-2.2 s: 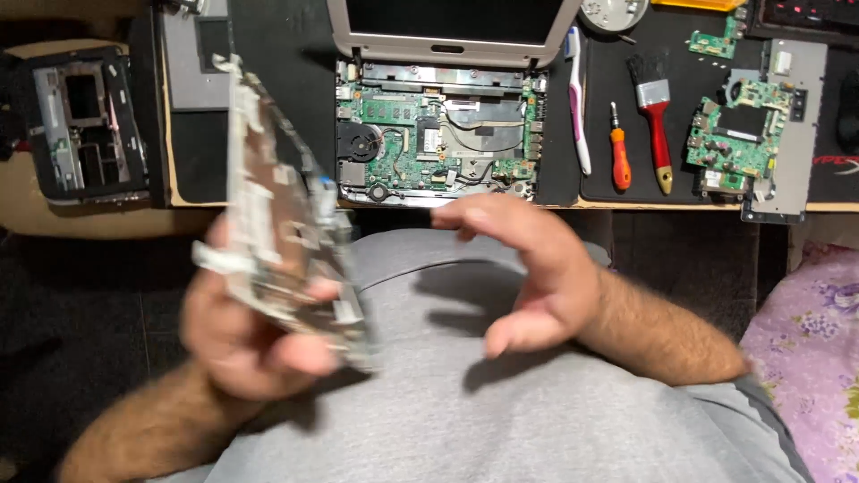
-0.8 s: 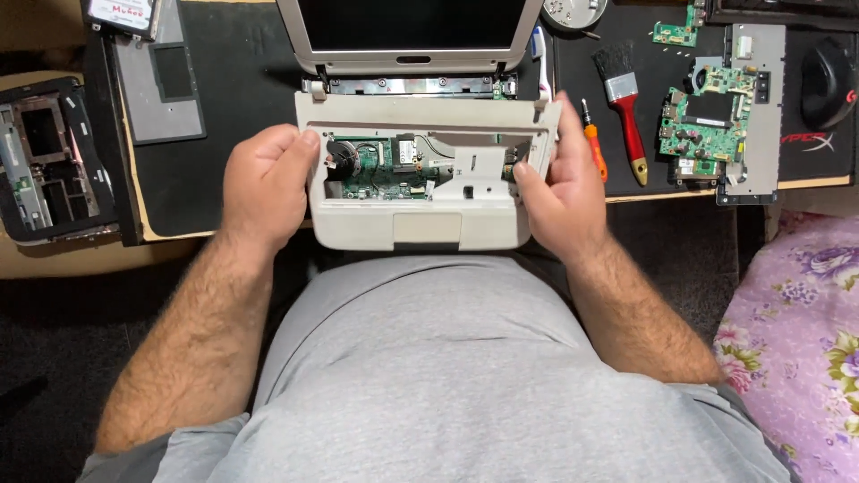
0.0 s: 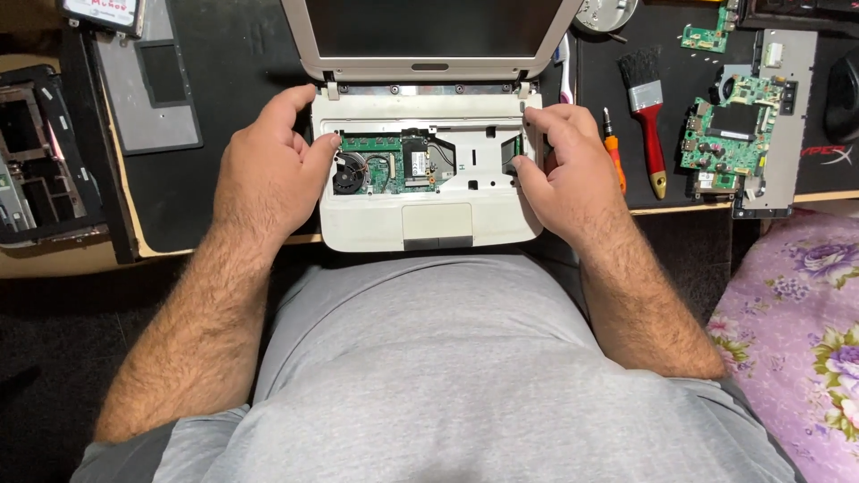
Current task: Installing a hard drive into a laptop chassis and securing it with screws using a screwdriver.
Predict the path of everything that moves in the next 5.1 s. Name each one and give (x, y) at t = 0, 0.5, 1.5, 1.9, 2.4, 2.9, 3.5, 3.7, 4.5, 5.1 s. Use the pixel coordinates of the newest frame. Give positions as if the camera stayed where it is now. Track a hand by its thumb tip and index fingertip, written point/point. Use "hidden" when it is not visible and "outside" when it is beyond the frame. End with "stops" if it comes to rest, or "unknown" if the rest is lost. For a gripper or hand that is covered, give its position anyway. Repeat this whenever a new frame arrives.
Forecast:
left hand: (330, 140)/(313, 93) (325, 118)/(310, 94) (339, 129)/(315, 115) (346, 158)/(316, 102) (345, 157)/(320, 112) (330, 122)/(344, 100) (337, 110)/(327, 100) (335, 123)/(308, 101) (326, 128)/(311, 99) (353, 169)/(314, 98)
right hand: (520, 161)/(529, 113) (517, 156)/(526, 104) (515, 158)/(526, 95) (506, 159)/(522, 98) (482, 143)/(485, 97) (495, 115)/(483, 98) (484, 98)/(486, 99) (486, 110)/(488, 103) (507, 144)/(520, 99) (475, 194)/(513, 98)

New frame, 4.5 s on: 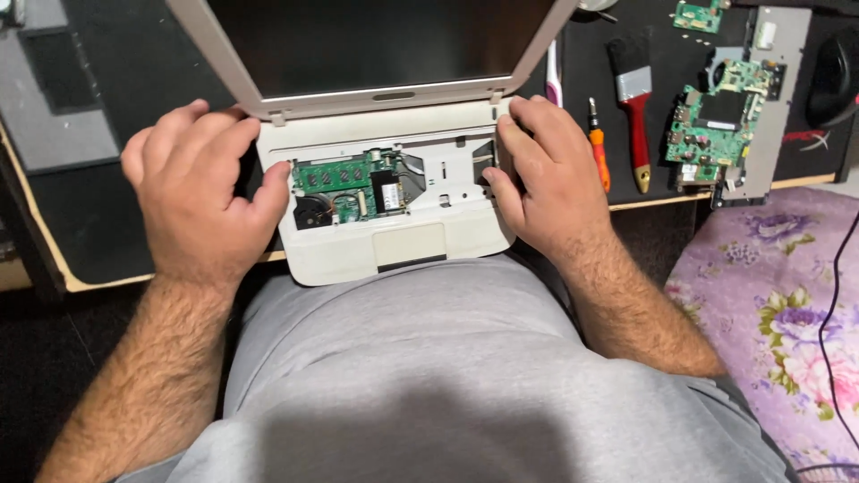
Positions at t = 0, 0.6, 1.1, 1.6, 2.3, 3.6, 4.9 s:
left hand: (281, 163)/(258, 129) (318, 206)/(263, 130) (343, 256)/(266, 129) (332, 267)/(259, 134) (337, 292)/(287, 172) (327, 297)/(330, 235) (334, 286)/(340, 274)
right hand: (488, 166)/(503, 120) (455, 221)/(494, 117) (482, 228)/(495, 115) (483, 226)/(499, 115) (453, 269)/(451, 200) (461, 269)/(455, 204) (459, 269)/(457, 211)

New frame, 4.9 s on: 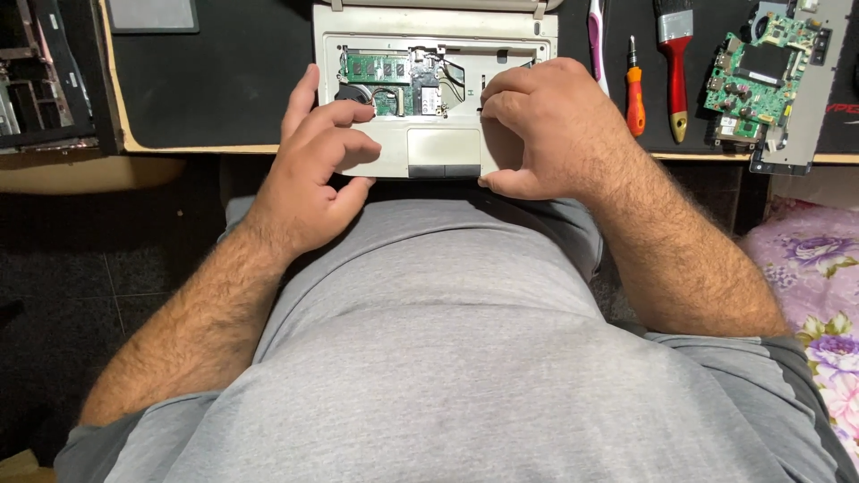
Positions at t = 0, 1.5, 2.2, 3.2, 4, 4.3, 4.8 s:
white palmrest cover with touchpad: (439, 93) (442, 94) (440, 98) (450, 97) (450, 85) (452, 80) (449, 68)
small white laptop: (436, 43) (442, 44) (441, 41) (445, 39) (442, 28) (443, 23) (444, 19)
left hand: (368, 174)/(377, 154) (382, 164)/(378, 167) (359, 156)/(350, 145) (341, 151)/(341, 120) (393, 145)/(387, 147) (385, 144)/(381, 138) (337, 116)/(298, 101)
right hand: (489, 185)/(494, 123) (500, 158)/(505, 166) (500, 171)/(509, 165) (553, 164)/(555, 153) (537, 153)/(548, 140) (548, 154)/(564, 133) (583, 130)/(603, 115)

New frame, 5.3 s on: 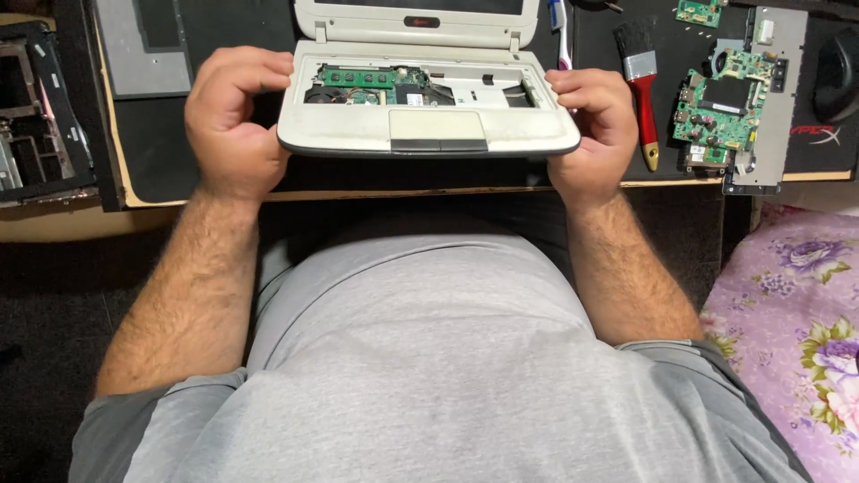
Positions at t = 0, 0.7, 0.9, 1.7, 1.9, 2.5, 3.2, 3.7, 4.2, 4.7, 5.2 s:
white palmrest cover with touchpad: (427, 98) (423, 89) (426, 98) (421, 99) (427, 103) (423, 104) (427, 111) (421, 119) (416, 129) (415, 128) (413, 122)
left hand: (318, 100)/(288, 85) (341, 120)/(322, 105) (378, 142)/(363, 129) (363, 147)/(319, 132) (364, 158)/(331, 134) (348, 160)/(305, 145) (330, 179)/(297, 159) (329, 184)/(293, 166) (336, 213)/(314, 162) (314, 96)/(305, 61) (312, 95)/(301, 50)
right hand: (533, 119)/(562, 103) (503, 144)/(536, 118) (475, 140)/(494, 126) (465, 138)/(489, 127) (381, 134)/(376, 130) (373, 145)/(370, 149) (551, 165)/(560, 152) (522, 192)/(541, 180) (495, 214)/(517, 178) (496, 158)/(520, 80) (490, 142)/(521, 71)

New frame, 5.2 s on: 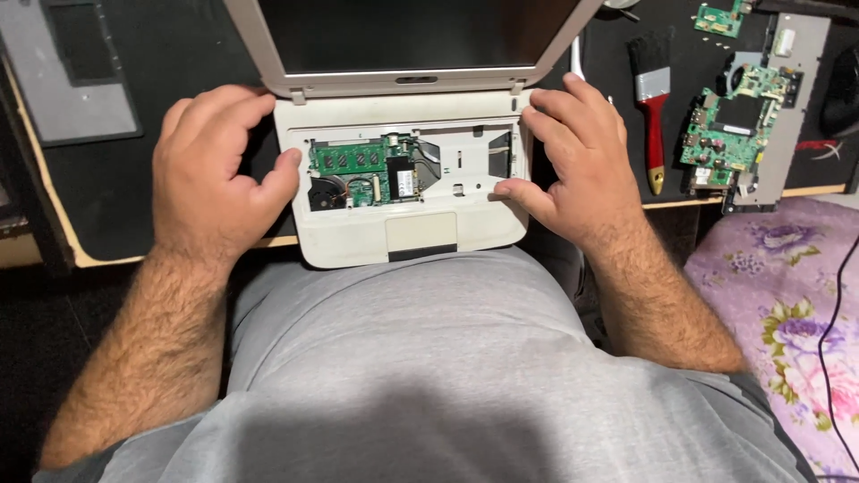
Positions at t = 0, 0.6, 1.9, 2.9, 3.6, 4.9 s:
small white laptop: (408, 110) (407, 109) (410, 114) (418, 147) (416, 121) (417, 123)
left hand: (290, 153)/(273, 103) (286, 149)/(277, 107) (296, 159)/(287, 113) (334, 285)/(320, 255) (331, 264)/(311, 230) (347, 250)/(297, 168)
right hand: (493, 193)/(527, 113) (485, 193)/(506, 108) (335, 204)/(330, 126) (509, 244)/(515, 237) (503, 234)/(509, 225) (498, 226)/(514, 204)

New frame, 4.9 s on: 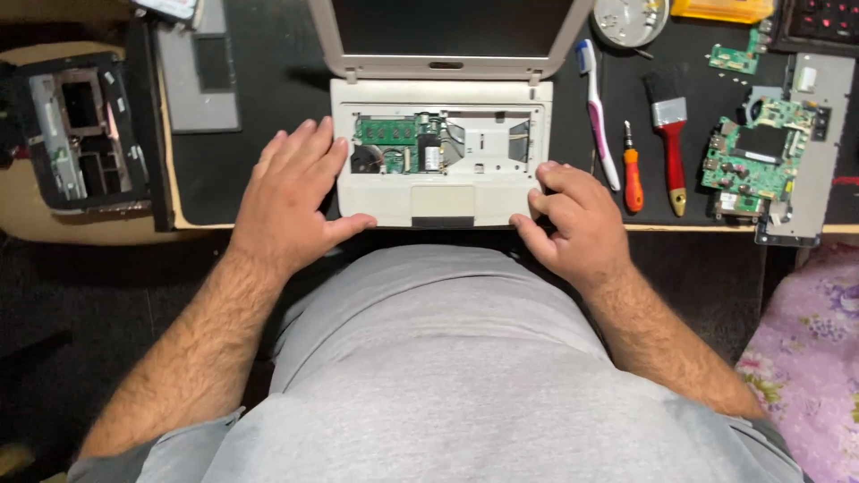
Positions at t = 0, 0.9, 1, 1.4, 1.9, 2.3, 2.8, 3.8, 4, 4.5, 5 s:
hard drive with white label: (168, 8) (168, 8) (168, 8) (168, 8) (168, 8) (168, 8) (168, 8) (168, 8) (168, 8) outside (266, 111)
left hand: (374, 218)/(343, 140) (358, 222)/(355, 209) (361, 223)/(357, 225) (382, 222)/(366, 223) (377, 223)/(361, 227) (367, 218)/(352, 225) (360, 226)/(362, 230) (351, 225)/(354, 198) (275, 129)/(257, 102) (209, 4)/outside (283, 150)/(253, 92)

